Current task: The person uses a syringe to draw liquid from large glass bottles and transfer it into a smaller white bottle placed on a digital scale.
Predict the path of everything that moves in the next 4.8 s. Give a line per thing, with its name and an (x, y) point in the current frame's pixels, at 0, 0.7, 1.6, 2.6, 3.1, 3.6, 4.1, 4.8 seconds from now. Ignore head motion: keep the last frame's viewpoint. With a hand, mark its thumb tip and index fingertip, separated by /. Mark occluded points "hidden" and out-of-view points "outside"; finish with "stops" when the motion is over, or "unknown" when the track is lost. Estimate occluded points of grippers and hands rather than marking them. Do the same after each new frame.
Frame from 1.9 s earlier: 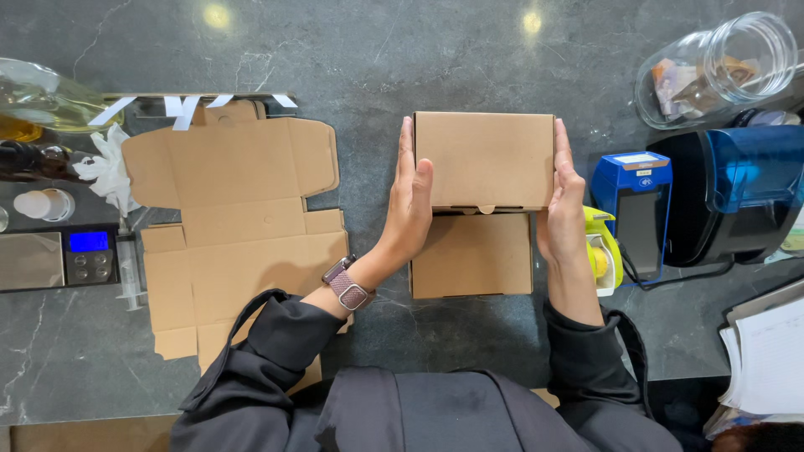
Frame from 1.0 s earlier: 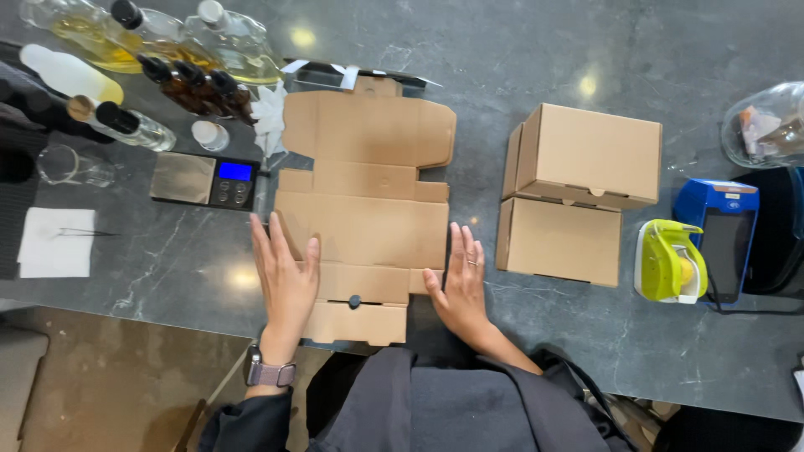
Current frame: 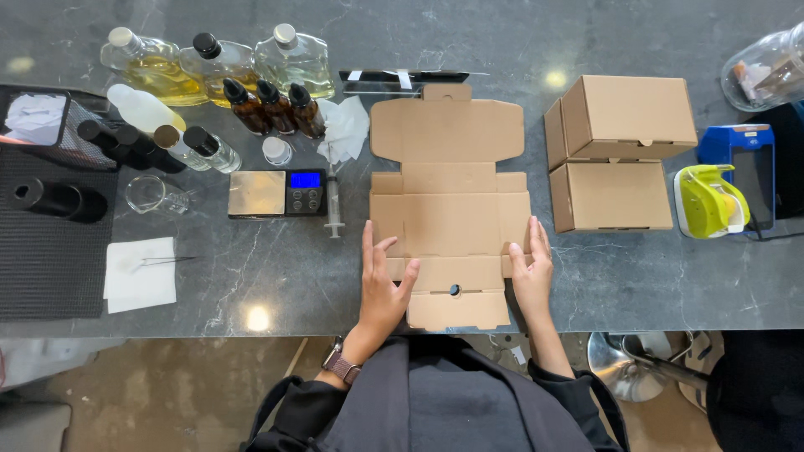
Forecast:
digital pocket scale: (278, 193) (278, 193) (278, 193) (281, 202) (271, 241) stops
small glass beaker: (156, 196) (156, 196) (156, 196) (156, 196) (156, 196) (156, 196) (156, 200) (251, 237)
left hand: (417, 263)/(397, 241) (385, 289)/(364, 252) (296, 309)/(279, 264) (264, 312)/(249, 268) (258, 299)/(222, 257) (164, 243)/(79, 207) (178, 211)/(150, 182) (249, 258)/(244, 214)
right hand: (513, 248)/(532, 219) (495, 262)/(526, 223) (305, 286)/(304, 250) (296, 234)/(289, 177) (292, 274)/(280, 217) (249, 310)/(246, 275) (264, 282)/(273, 242) (278, 278)/(299, 234)

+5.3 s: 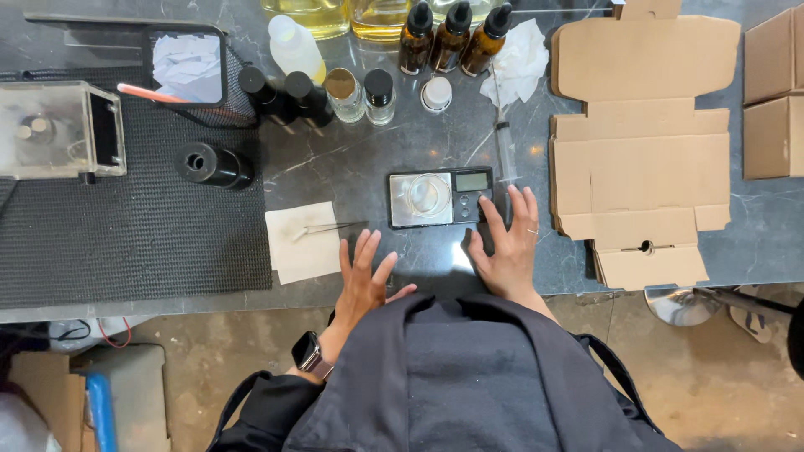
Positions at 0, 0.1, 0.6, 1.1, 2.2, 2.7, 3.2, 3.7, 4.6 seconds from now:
left hand: (420, 284)/(396, 253) (421, 281)/(399, 252) (414, 278)/(392, 245) (443, 283)/(445, 266) (434, 264)/(423, 231) (435, 265)/(423, 233) (434, 265)/(423, 233) (433, 265)/(422, 231) (430, 253)/(403, 218)
right hand: (474, 230)/(482, 201) (473, 230)/(482, 200) (476, 233)/(484, 200) (443, 275)/(458, 284) (475, 232)/(477, 199) (460, 252)/(475, 263) (474, 237)/(484, 204) (473, 231)/(480, 198) (487, 221)/(501, 193)

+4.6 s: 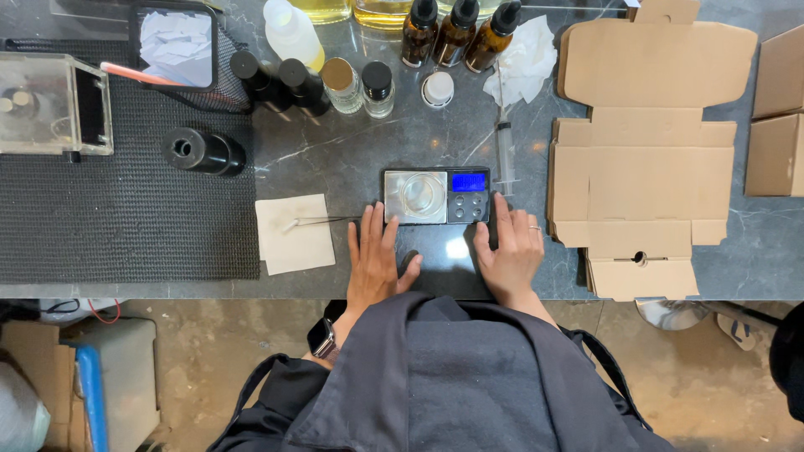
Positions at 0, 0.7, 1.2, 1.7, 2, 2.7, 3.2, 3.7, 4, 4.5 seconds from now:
left hand: (421, 253)/(396, 216) (423, 253)/(391, 214) (423, 254)/(392, 215) (416, 255)/(382, 214) (334, 161)/(264, 93) (409, 220)/(373, 175) (414, 228)/(379, 184) (415, 226)/(382, 185) (412, 225)/(380, 184) (363, 187)/(310, 118)
right hand: (481, 224)/(497, 195) (477, 224)/(492, 196) (476, 223)/(491, 197) (493, 220)/(504, 192) (603, 95)/(594, 61) (493, 237)/(478, 217) (494, 228)/(480, 214) (488, 225)/(491, 199) (490, 225)/(491, 198) (551, 131)/(546, 101)

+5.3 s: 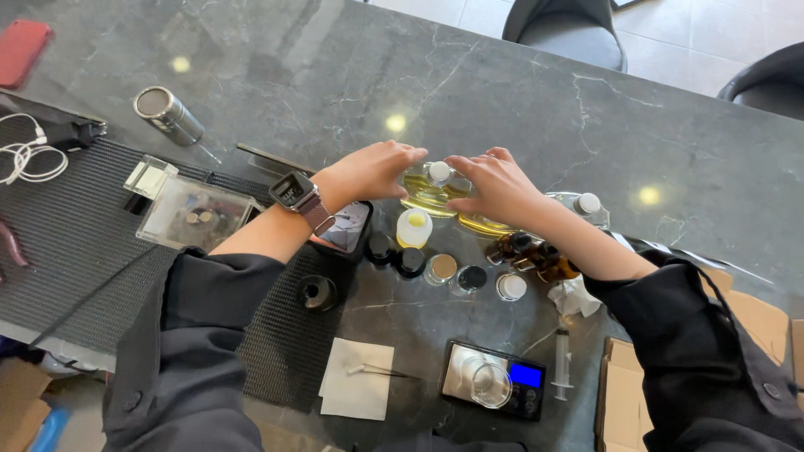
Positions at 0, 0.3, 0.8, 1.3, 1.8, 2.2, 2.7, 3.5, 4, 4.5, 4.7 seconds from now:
large glass bottle of pale yellow liquid: (433, 192) (432, 193) (495, 169) (541, 316) (509, 320) stops
silver screw cap: (438, 171) (439, 173) (515, 147) (564, 319) (527, 322) (528, 334) (533, 340) (535, 344) (532, 342) stops
left hand: (402, 198)/(422, 157) (407, 204)/(411, 175) (447, 178)/(446, 147) (510, 337)/(503, 299) (485, 345)/(495, 303) (501, 364)/(511, 307) (501, 355)/(507, 308) stops
right hand: (452, 208)/(451, 163) (442, 208)/(444, 169) (507, 197)/(507, 146) (557, 360)/(552, 303) (528, 357)/(522, 305) (509, 349)/(526, 319) (527, 347)/(517, 338) (528, 362)/(513, 313) (534, 356)/(510, 324) (527, 355)/(512, 319) (521, 347)/(516, 317)

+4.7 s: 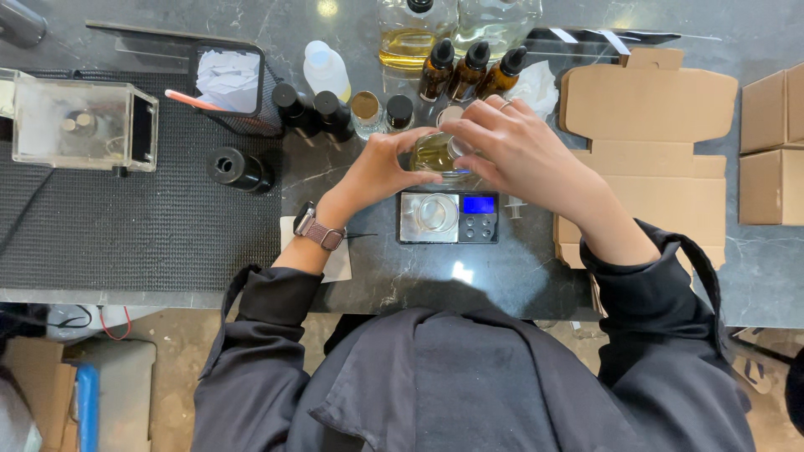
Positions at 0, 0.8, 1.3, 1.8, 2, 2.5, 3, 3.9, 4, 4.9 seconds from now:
silver screw cap: (461, 146) (496, 168) stops
plastic syringe with needle: (515, 207) (515, 207) (515, 207) (562, 171) (740, 155) (600, 122) (480, 104) (490, 95) (490, 95) (574, 161)
right hand: (455, 162)/(444, 131) (491, 177)/(494, 158) (540, 205)/(516, 205) (561, 206)/(556, 185) (765, 199)/(781, 170) (641, 111)/(626, 107) (496, 88)/(465, 102) (518, 74)/(475, 100) (519, 73)/(477, 101) (696, 157)/(572, 173)

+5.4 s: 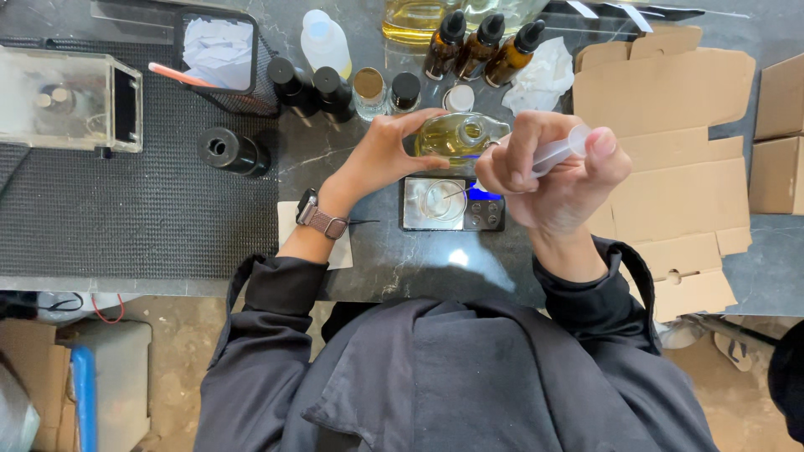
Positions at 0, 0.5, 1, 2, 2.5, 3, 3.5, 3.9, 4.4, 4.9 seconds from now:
plastic syringe with needle: (538, 161) (529, 164) (522, 165) (501, 94) (501, 73) (515, 73) (627, 180) (528, 175) (519, 176) (534, 180)
right hand: (598, 133)/(527, 177) (561, 145)/(515, 182) (535, 152)/(506, 180) (518, 79)/(487, 85) (527, 50)/(498, 69) (555, 45)/(507, 70) (796, 199)/(616, 191) (580, 153)/(513, 185) (546, 160)/(492, 183) (555, 170)/(517, 188)

